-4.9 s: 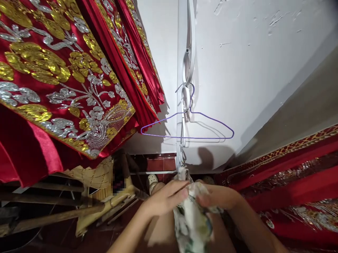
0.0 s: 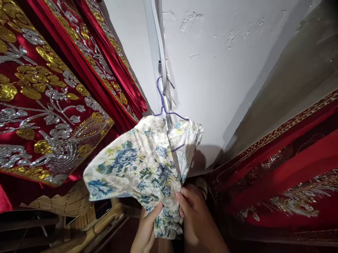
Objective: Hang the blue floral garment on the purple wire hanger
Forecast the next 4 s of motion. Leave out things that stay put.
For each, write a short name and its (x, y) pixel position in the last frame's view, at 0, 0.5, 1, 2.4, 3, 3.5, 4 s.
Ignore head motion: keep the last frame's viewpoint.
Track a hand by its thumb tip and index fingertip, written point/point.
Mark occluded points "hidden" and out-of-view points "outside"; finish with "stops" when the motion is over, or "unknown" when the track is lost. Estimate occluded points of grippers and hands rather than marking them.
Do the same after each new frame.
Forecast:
white and blue floral garment: (153, 169) (158, 171) (159, 164) (160, 155) (180, 176) (179, 224) (160, 192)
purple wire hanger: (165, 121) (165, 122) (164, 122) (164, 123) (163, 129) stops
left hand: (161, 202)/(160, 189) (157, 206)/(158, 194) (170, 209)/(168, 198) (98, 137)/(102, 138) (155, 182)/(161, 179) (174, 193)/(177, 171) (133, 195)/(137, 196)
right hand: (176, 194)/(178, 207) (177, 200)/(186, 216) (173, 208)/(170, 222) (170, 165)/(175, 175) (209, 183)/(206, 189) (184, 185)/(175, 204) (176, 144)/(171, 136)

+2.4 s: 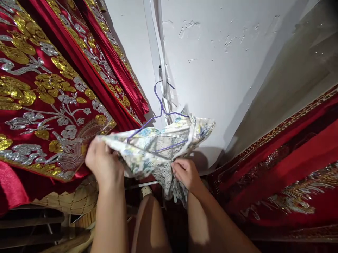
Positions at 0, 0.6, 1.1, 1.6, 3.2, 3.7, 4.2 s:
white and blue floral garment: (161, 155) (180, 175) (178, 218) (161, 190) (177, 165) (176, 155) (158, 208)
purple wire hanger: (165, 124) (163, 130) (163, 130) (163, 130) (161, 122) (160, 116) (128, 170)
left hand: (103, 137)/(107, 138) (156, 180)/(162, 178) (174, 190)/(177, 169) (136, 193)/(139, 194) (136, 135)/(138, 127) (134, 139)/(131, 142) (142, 147)/(146, 149)
right hand: (171, 164)/(175, 174) (209, 182)/(205, 188) (184, 182)/(175, 201) (176, 145)/(172, 137) unknown

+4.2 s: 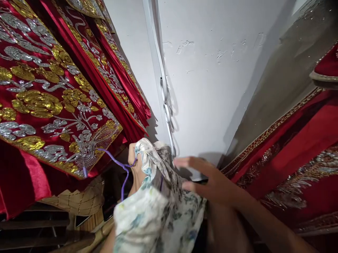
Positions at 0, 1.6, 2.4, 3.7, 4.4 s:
white and blue floral garment: (161, 204) (157, 168) (176, 159) (175, 157) (179, 165)
purple wire hanger: (133, 170) (172, 124) stops
left hand: (147, 148)/(150, 151) (164, 194)/(160, 186) (177, 192)/(176, 186) (191, 190)/(192, 198) (177, 142)/(179, 141)

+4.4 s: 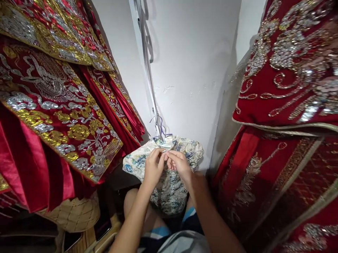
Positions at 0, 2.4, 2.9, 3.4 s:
white and blue floral garment: (166, 170) (171, 186) (174, 190) (183, 193)
left hand: (165, 154)/(167, 154) (153, 170)/(153, 171) (194, 190)/(199, 188) (167, 198)/(161, 192)
right hand: (167, 151)/(166, 160) (176, 182)/(180, 187) (176, 175)/(171, 171) (184, 179)/(187, 182)

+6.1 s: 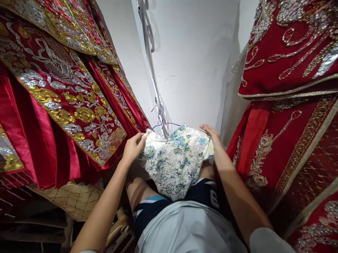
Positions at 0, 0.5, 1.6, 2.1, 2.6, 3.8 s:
white and blue floral garment: (176, 160) (174, 155) (138, 173) (161, 173) (159, 167) (164, 161)
purple wire hanger: (166, 131) (169, 120) hidden hidden (157, 142) (157, 142)
left hand: (146, 138)/(147, 138) (146, 128)/(146, 127) unknown
right hand: (206, 124)/(200, 128) (206, 121)/(206, 119) (171, 170)/(161, 160) (179, 162)/(178, 168) (170, 184)/(177, 192) (174, 179)/(176, 182)

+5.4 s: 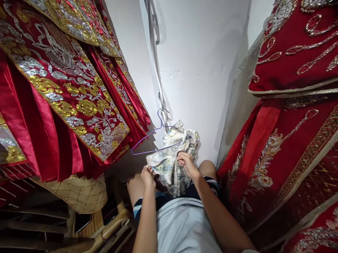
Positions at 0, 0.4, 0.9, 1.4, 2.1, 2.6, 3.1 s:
white and blue floral garment: (174, 160) (182, 161) (180, 175) (176, 176) (190, 183) (175, 174) (162, 167)
left hand: (149, 159)/(149, 166) (172, 156)/(173, 162) (170, 154)/(173, 161) (172, 164)/(175, 157) (177, 183)/(179, 170) (144, 171)/(141, 175) unknown
right hand: (178, 158)/(182, 160) (192, 150)/(192, 152) (176, 154)/(181, 164) unknown

